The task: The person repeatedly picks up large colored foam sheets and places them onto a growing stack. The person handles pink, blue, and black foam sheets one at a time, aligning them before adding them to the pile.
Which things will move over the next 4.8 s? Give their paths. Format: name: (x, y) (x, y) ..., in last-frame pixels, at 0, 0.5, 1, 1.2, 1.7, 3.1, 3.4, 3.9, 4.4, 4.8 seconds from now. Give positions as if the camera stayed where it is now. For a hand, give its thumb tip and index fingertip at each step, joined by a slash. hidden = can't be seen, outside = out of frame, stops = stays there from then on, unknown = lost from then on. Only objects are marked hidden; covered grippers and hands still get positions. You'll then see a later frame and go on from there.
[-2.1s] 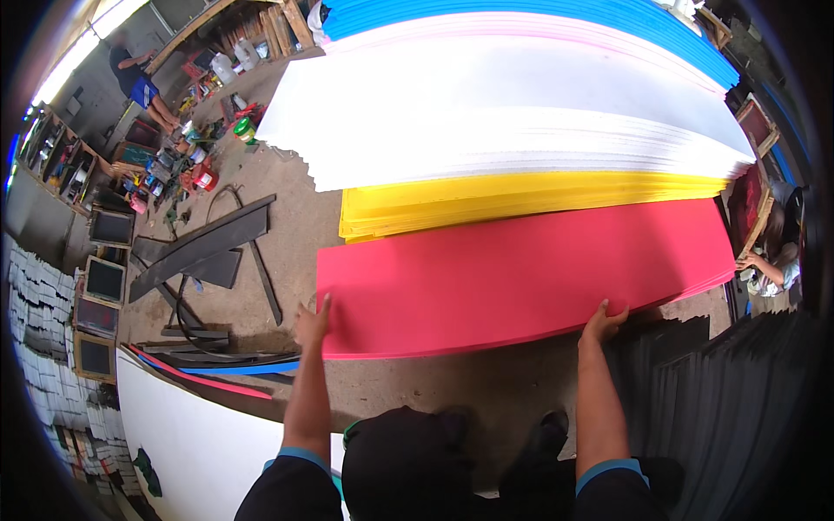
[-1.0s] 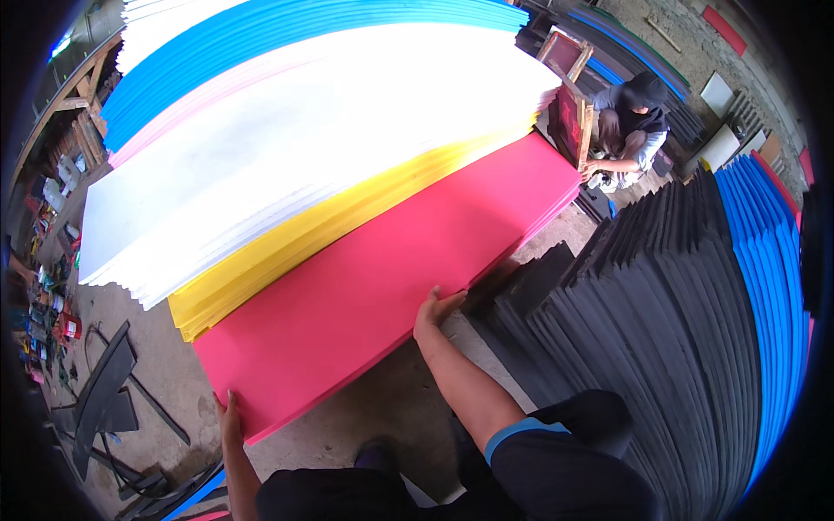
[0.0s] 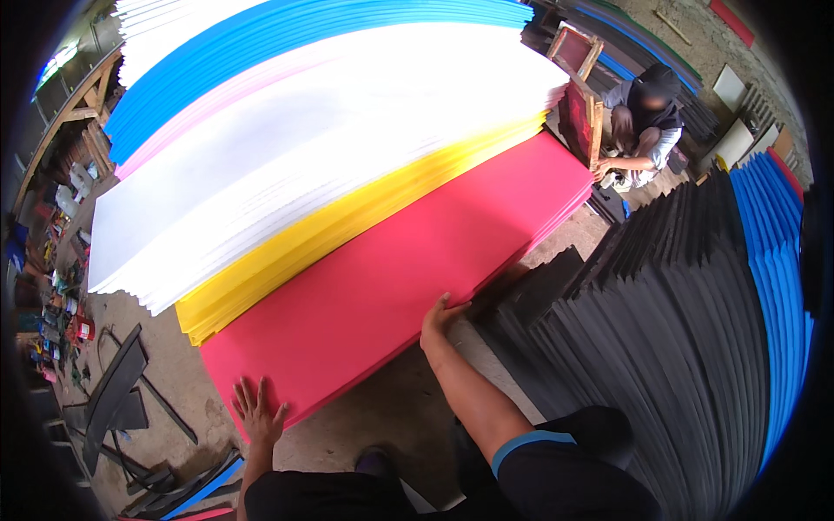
red foam sheet: (404, 264) (643, 331) (643, 331) (643, 331) (643, 331) (643, 331) (643, 331) (643, 331) (643, 331) hidden
red foam sheet: (792, 182) (792, 182) (792, 182) hidden hidden (679, 61) (466, 18) (268, 208) (340, 301) (390, 291)
left hand: (287, 407)/(259, 379) (335, 340)/(324, 298) (707, 237)/(716, 175) (779, 233)/(777, 167) (801, 239)/(799, 208) (80, 184)/(84, 129) (85, 292)/(76, 242) (115, 413)/(103, 388) (231, 438)/(230, 420) (289, 426)/(288, 401)
right hand: (445, 291)/(469, 303) (425, 249)/(470, 234) unknown

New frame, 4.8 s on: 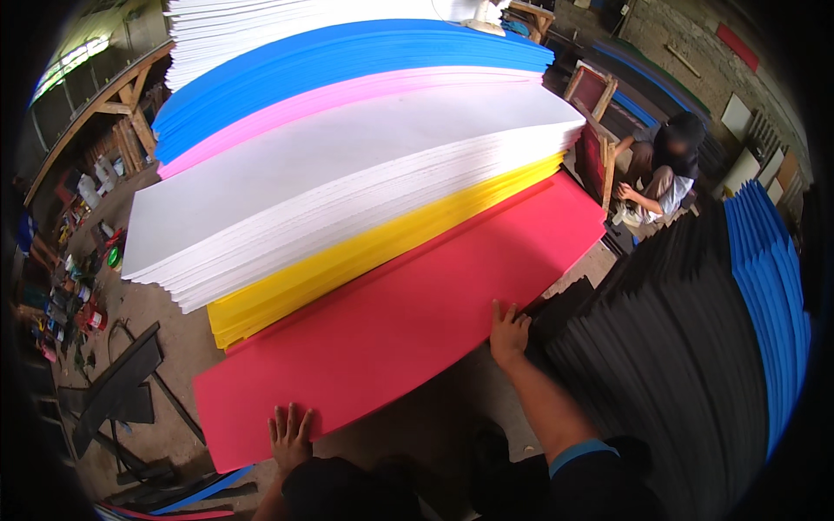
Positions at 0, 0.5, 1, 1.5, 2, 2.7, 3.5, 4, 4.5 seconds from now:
red foam sheet: (417, 313) (410, 302) (363, 327) (365, 326) (430, 294) (442, 288) (751, 208) stops
left hand: (306, 434)/(309, 410) (347, 408)/(347, 380) (258, 393)/(231, 396) (259, 399)/(248, 409) (266, 397)/(243, 402) (262, 398)/(239, 404) (415, 321)/(416, 275) (745, 270)/(759, 215) (770, 276)/(777, 250)
right hand: (499, 325)/(498, 300) (474, 329)/(457, 307) (482, 337)/(456, 303) (484, 337)/(467, 302) (467, 337)/(456, 305) (456, 336)/(433, 315) (470, 293)/(466, 250) (782, 306)/(803, 275) (785, 304)/(795, 285)

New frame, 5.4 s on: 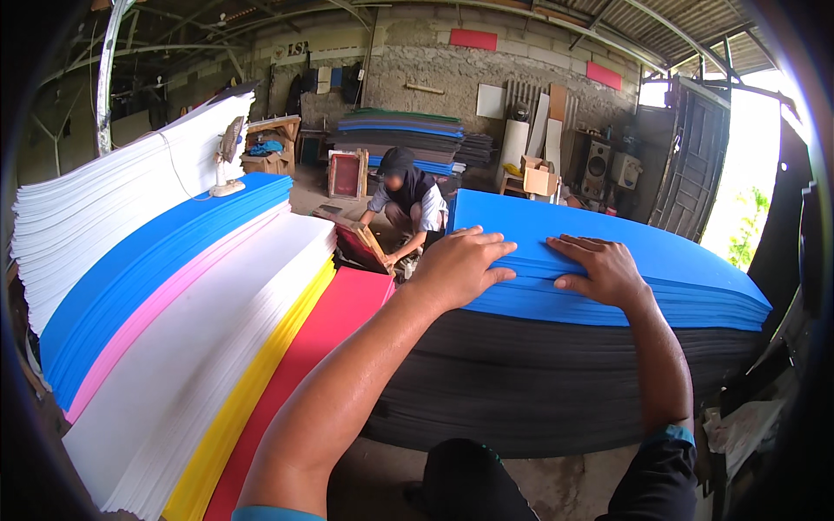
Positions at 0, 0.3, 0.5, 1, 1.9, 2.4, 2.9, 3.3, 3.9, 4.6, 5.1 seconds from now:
blue foam sheets: (625, 245) (621, 244) (609, 240) (461, 279) (233, 346) (180, 454) (259, 486) (285, 473) (291, 451) (288, 450) (289, 443)
left hand: (511, 274)/(510, 245) (520, 272)/(511, 234) (496, 268)/(491, 235) (318, 349)/(332, 307) unknown
right hand: (552, 287)/(552, 239) (562, 272)/(572, 236) (602, 277)/(603, 247) (556, 320)/(542, 284) (467, 263)/(433, 237) (318, 334)/(277, 327) (347, 389)/(323, 387) (369, 406)/(349, 390) (342, 429)/(353, 411) (346, 417)/(357, 397) (342, 413)/(354, 394)

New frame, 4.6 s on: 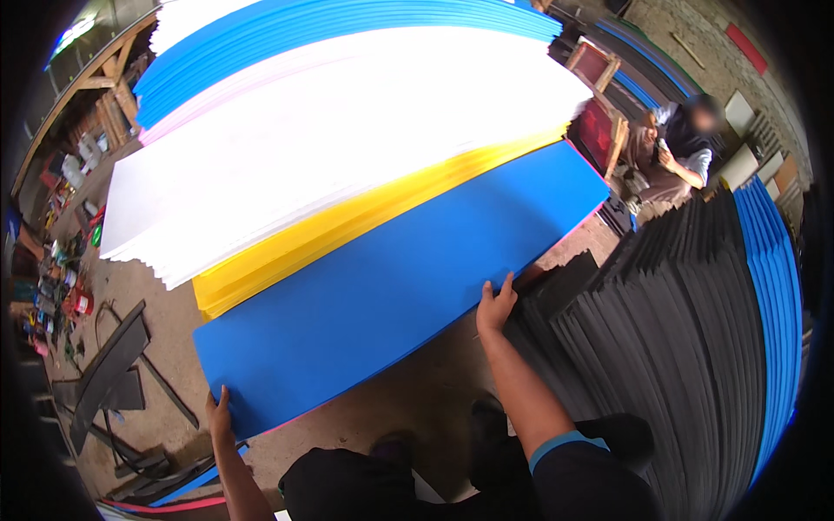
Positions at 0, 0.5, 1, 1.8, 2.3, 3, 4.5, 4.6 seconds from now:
blue foam sheets: (788, 254) (788, 254) (788, 254) (788, 254) (788, 254) (789, 306) (512, 114) (484, 122)
left hand: (225, 384)/(224, 381) (231, 378)/(220, 371) (357, 388)/(328, 337) (589, 262)/(608, 199) (768, 253)/(760, 213) (730, 222)/(754, 219) (107, 289)/(95, 246) (106, 308)/(92, 266)
right hand: (486, 284)/(512, 272) (488, 277)/(512, 267) (423, 313)/(436, 279) (636, 240)/(668, 186) (768, 309)/(784, 276) (746, 293)/(761, 269) (715, 223)/(722, 173) (703, 210)/(708, 160)

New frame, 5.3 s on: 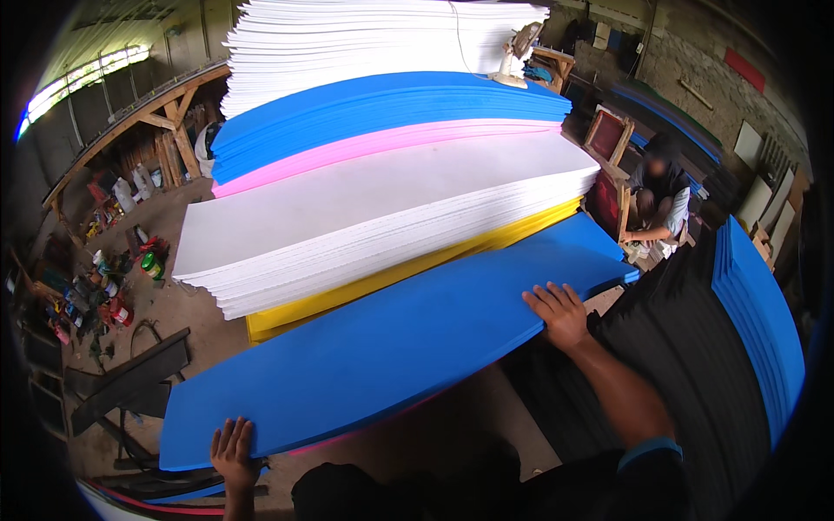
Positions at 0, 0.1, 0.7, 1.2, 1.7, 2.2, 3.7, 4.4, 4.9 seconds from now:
blue foam sheets: (397, 345) (408, 342) (431, 342) (435, 319) (447, 316) (459, 302) (506, 290) stops
blue foam sheets: (775, 300) (775, 300) (775, 300) (775, 300) (775, 300) (775, 300) (775, 300) (775, 300) (782, 346)
left hand: (252, 441)/(247, 423) (266, 441)/(264, 424) (325, 436)/(323, 418) (280, 421)/(238, 409) (260, 403)/(251, 404) (257, 397)/(256, 404) (322, 376)/(306, 350) (646, 289)/(653, 251) (713, 301)/(745, 274)
right hand: (544, 313)/(526, 295) (547, 314)/(535, 293) (490, 356)/(514, 356) (513, 328)/(537, 329) (528, 322)/(551, 323) (522, 325)/(541, 328) (483, 331)/(508, 317) (739, 337)/(767, 309) (722, 331)/(747, 309)

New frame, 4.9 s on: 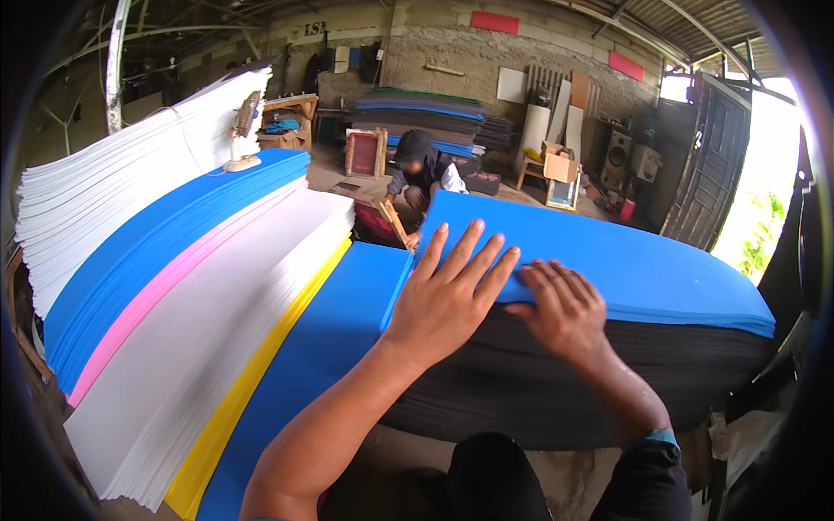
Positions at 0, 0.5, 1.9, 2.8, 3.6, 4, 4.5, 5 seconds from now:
blue foam sheets: (606, 260) (504, 276) (238, 370) (264, 449) (290, 430) (290, 439) (284, 449) (296, 425)
left hand: (480, 293)/(502, 253) (275, 302)/(294, 272) unknown
right hand: (513, 304)/(530, 271) (668, 326)/(667, 294) (411, 314)/(386, 288) (344, 370)/(316, 372) (377, 384)/(365, 356) (362, 369)/(374, 355) (365, 374)/(377, 368) (353, 381)/(374, 374)

